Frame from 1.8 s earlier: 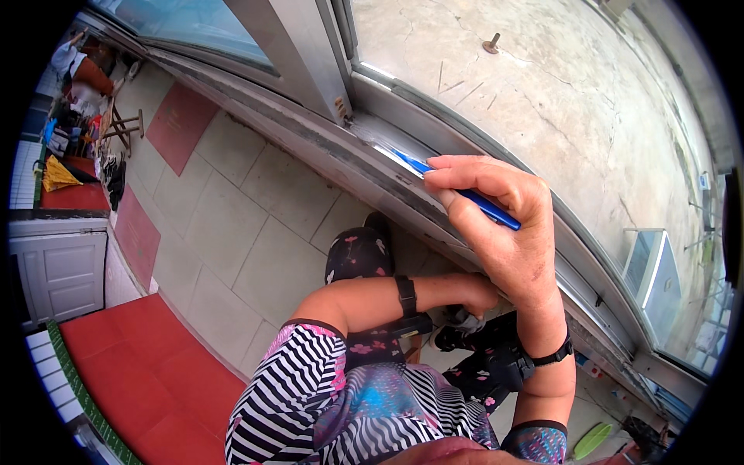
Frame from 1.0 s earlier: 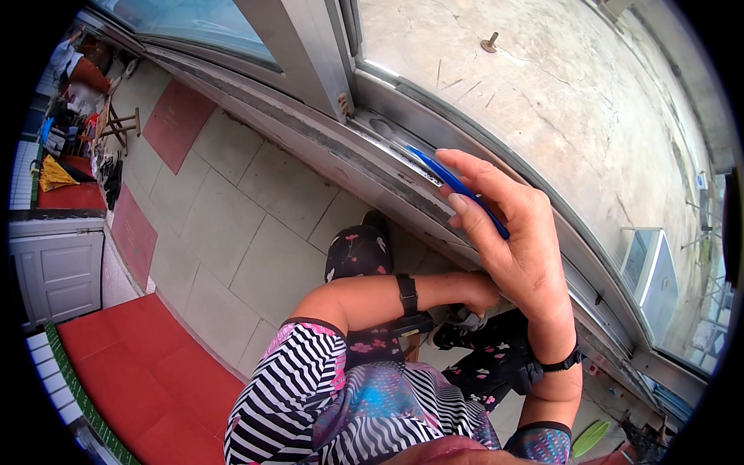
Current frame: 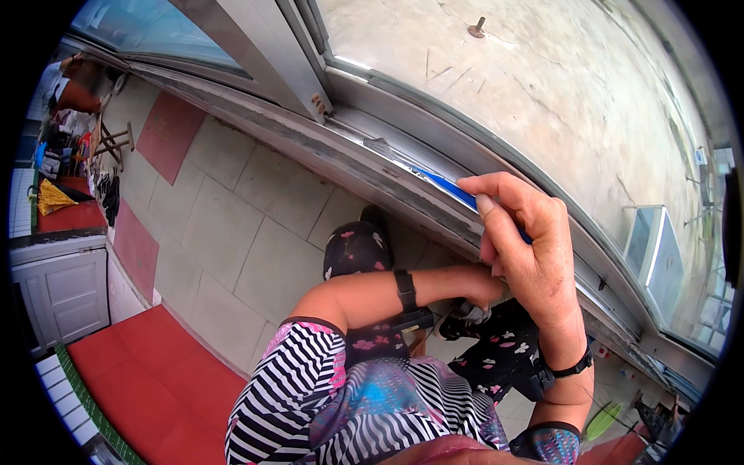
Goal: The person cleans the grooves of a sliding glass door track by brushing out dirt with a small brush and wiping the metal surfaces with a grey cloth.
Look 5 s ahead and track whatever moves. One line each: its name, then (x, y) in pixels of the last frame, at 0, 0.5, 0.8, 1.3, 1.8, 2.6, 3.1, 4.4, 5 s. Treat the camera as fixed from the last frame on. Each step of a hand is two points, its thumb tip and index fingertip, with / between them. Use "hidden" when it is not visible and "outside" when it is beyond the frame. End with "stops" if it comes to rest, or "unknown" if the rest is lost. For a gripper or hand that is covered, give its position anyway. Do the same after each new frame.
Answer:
blue toothbrush: (448, 187) (484, 215) (479, 205) (383, 153) (456, 198) (445, 181) (511, 232) (546, 255) (506, 224)
left hand: (496, 302)/(494, 298) (500, 298)/(497, 296) (477, 308)/(478, 298) (485, 303)/(485, 294) (484, 306)/(483, 297) (475, 310)/(473, 299) (473, 309)/(472, 298) (473, 311)/(467, 303) (472, 312)/(466, 301)
right hand: (485, 197)/(461, 190) (529, 251)/(515, 219) (524, 252)/(499, 208) (430, 193)/(412, 163) (509, 255)/(475, 200) (495, 217)/(471, 183) (551, 271)/(532, 232) (572, 280)/(565, 258) (545, 255)/(531, 228)

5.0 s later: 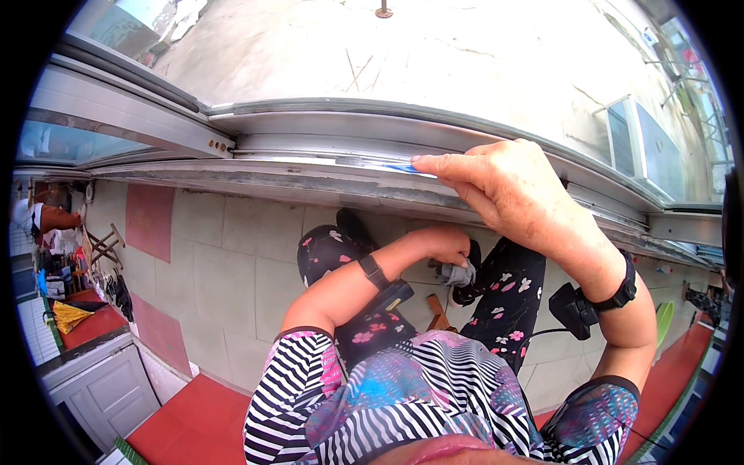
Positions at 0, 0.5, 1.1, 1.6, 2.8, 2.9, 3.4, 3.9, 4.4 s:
blue toothbrush: (407, 167) (551, 188) (487, 251) (585, 217) (516, 163) (526, 162) (632, 199) (535, 221) (505, 185)
grey cloth: (457, 272) (445, 252) (484, 244) (496, 265) (410, 202) (413, 198) (531, 198) (505, 189) (481, 194)
left hand: (464, 268)/(455, 260) (422, 229)/(437, 236) (498, 255)/(495, 222) (411, 249)/(413, 228) (274, 147)/(285, 135) (276, 143)/(291, 130) (497, 135)/(523, 93) (473, 114)/(476, 97) (410, 206)/(395, 185)
right hand: (465, 179)/(434, 160) (581, 226)/(569, 195) (490, 281)/(497, 265) (569, 249)/(565, 249) (528, 212)/(519, 204) (535, 213)/(527, 203) (624, 237)/(623, 212) (556, 242)/(552, 221) (520, 199)/(515, 182)

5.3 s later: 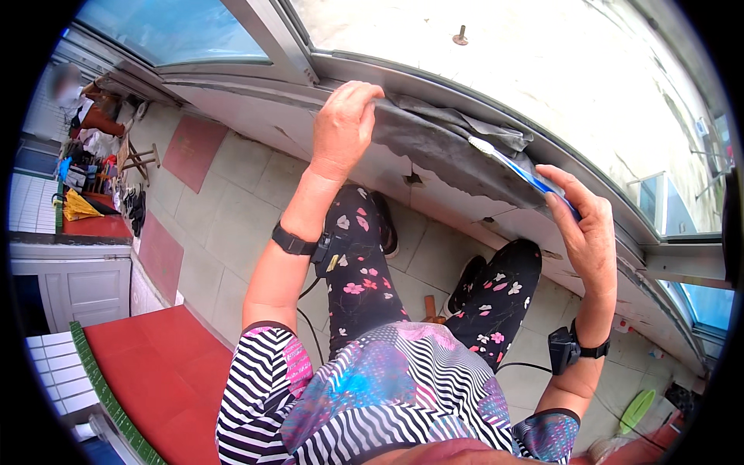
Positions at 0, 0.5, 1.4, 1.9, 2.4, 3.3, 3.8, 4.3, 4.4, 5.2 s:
blue toothbrush: (525, 176) (430, 118) (375, 99) (422, 115) (467, 135) (469, 118) (468, 119) (499, 133) (509, 138) (519, 119)
grey cloth: (453, 145) (430, 142) (405, 136) (428, 142) (449, 146) (484, 158) (482, 160) (495, 166) (497, 168) (513, 164)
left hand: (372, 105)/(378, 90) (358, 150)/(361, 131) (362, 140)/(361, 134) (356, 152)/(358, 146) (356, 170)/(358, 164) (459, 125)/(446, 121) (469, 123)/(446, 118) (492, 138)/(472, 134) (503, 143)/(484, 140) (528, 125)/(514, 145)
right hand: (552, 193)/(544, 173) (453, 124)/(447, 120) (396, 97)/(392, 96) (448, 118)/(444, 113) (490, 140)/(486, 135) (516, 166)/(526, 148) (509, 177)/(523, 179) (495, 177)/(516, 178) (496, 176)/(514, 178) (511, 178)/(524, 177)

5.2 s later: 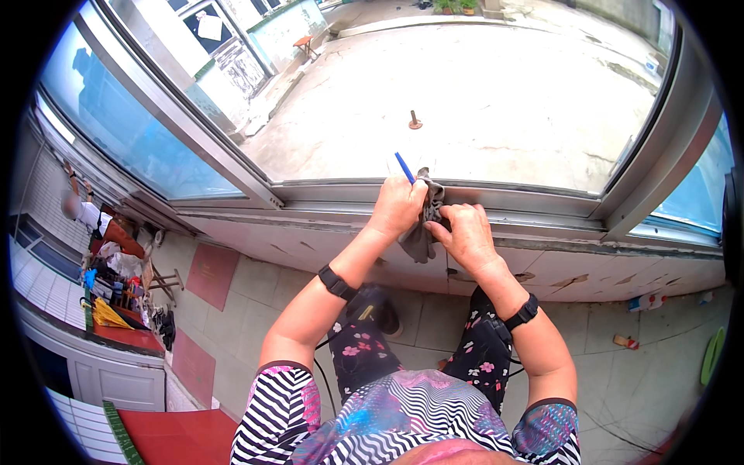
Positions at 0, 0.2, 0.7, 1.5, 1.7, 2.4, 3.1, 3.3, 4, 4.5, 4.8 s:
blue toothbrush: (413, 181) (400, 185) (397, 190) (553, 269) (528, 257) (401, 230) (367, 234) (314, 212) (304, 207) (283, 197) (284, 190)
grey cloth: (425, 216) (423, 217) (427, 216) (591, 348) (617, 367) (624, 289) (499, 223) (467, 221) (418, 217) stops
left hand: (419, 182)/(420, 202) (410, 183)/(418, 201) (408, 185)/(420, 200) (567, 265)/(561, 282) (545, 252)/(546, 272) (403, 217)/(417, 227) (363, 225)/(376, 231) (315, 200)/(331, 210) (312, 196)/(323, 205) (287, 184)/(300, 199) (296, 182)/(292, 194)
right hand: (430, 227)/(443, 222) (429, 226)/(443, 217) (443, 219)/(446, 205) (619, 358)/(618, 355) (612, 366)/(610, 366) (649, 293)/(647, 273) (503, 224)/(502, 215) (471, 224)/(471, 214) (421, 224)/(424, 215) stops

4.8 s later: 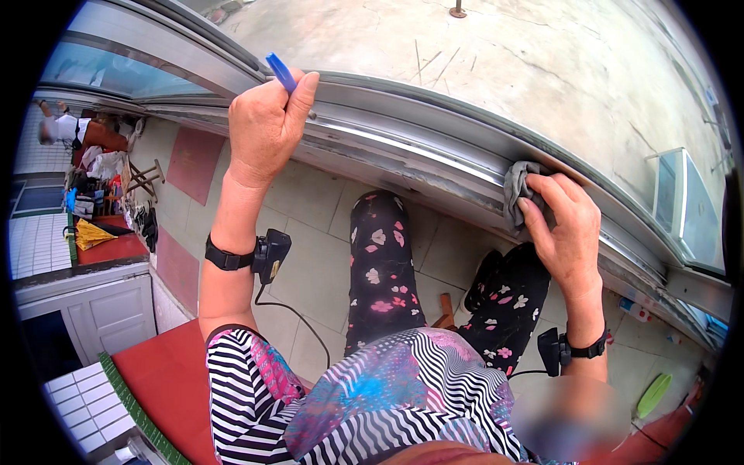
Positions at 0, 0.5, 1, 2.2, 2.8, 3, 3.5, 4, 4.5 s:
blue toothbrush: (291, 87) (387, 122) (351, 146) (327, 188) (287, 151) (309, 145) (317, 138) (366, 96) (288, 79)
grey cloth: (521, 189) (522, 189) (567, 223) (526, 216) (482, 169) (493, 170) (504, 191) (495, 186) (432, 162)
left hand: (317, 75)/(306, 94) (414, 115)/(382, 126) (354, 115)/(381, 149) (303, 170)/(349, 173) (299, 129)/(324, 133) (335, 128)/(345, 133) (355, 127)/(351, 131) (379, 100)/(354, 112) (310, 78)/(295, 94)
right hand: (527, 202)/(532, 183) (519, 205)/(528, 183) (588, 219)/(589, 193) unknown

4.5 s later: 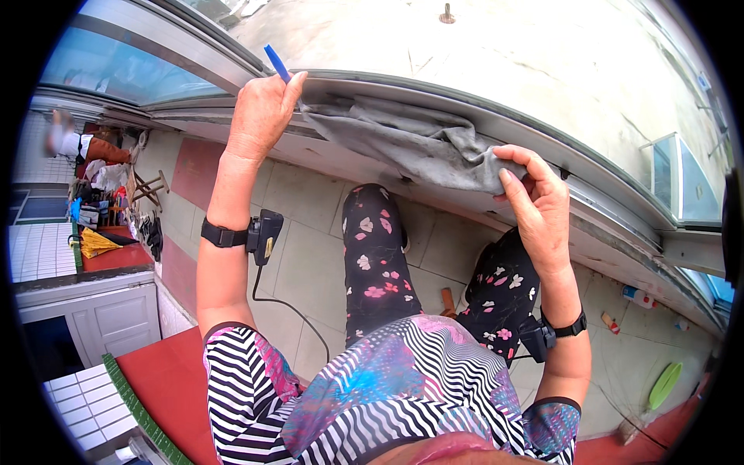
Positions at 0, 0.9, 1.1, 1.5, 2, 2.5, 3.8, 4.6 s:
blue toothbrush: (286, 78) (291, 80) (268, 87) (316, 99) (388, 107) (471, 129) (554, 168) (571, 177)
grey cloth: (413, 139) (376, 132) (369, 130) (416, 137) (456, 149) (497, 165) (479, 143) (491, 148)
left hand: (305, 76)/(293, 92) (300, 84)/(273, 97) (285, 86)/(265, 104) (320, 96)/(300, 108) (385, 110)/(365, 117) (458, 132)/(437, 139) (538, 170)/(524, 172) (551, 186)/(543, 181)
right hand: (504, 176)/(498, 152) (460, 166)/(447, 150) (460, 166)/(447, 150) (518, 168)/(512, 156) (552, 174)/(547, 165) (570, 193)/(571, 189) (555, 193)/(562, 191) (557, 195)/(562, 189)

